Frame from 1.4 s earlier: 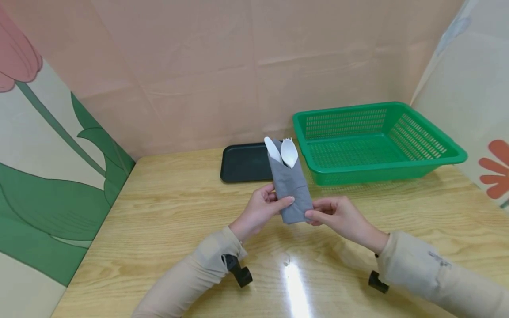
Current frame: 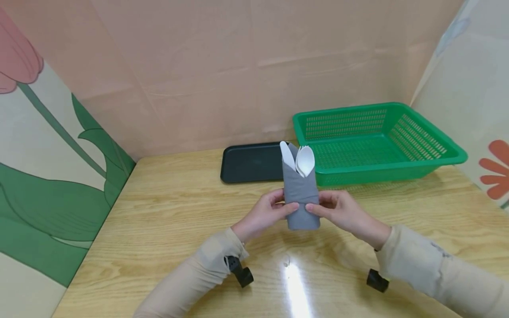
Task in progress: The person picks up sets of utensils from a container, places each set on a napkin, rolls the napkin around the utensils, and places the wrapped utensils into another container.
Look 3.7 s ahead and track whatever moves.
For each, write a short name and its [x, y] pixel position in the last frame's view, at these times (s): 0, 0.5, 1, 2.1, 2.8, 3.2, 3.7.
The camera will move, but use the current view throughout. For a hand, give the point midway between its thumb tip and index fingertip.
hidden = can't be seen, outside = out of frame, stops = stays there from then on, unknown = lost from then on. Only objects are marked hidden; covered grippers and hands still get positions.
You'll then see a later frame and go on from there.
gray napkin bundle with white utensils: [301, 188] [302, 187] [302, 187] [313, 181] [327, 166] [346, 133] [340, 114]
left hand: [308, 198] [307, 198] [307, 197] [317, 175] [322, 169] [329, 171] [329, 172]
right hand: [315, 203] [316, 201] [316, 200] [327, 195] [342, 182] [358, 150] [353, 129]

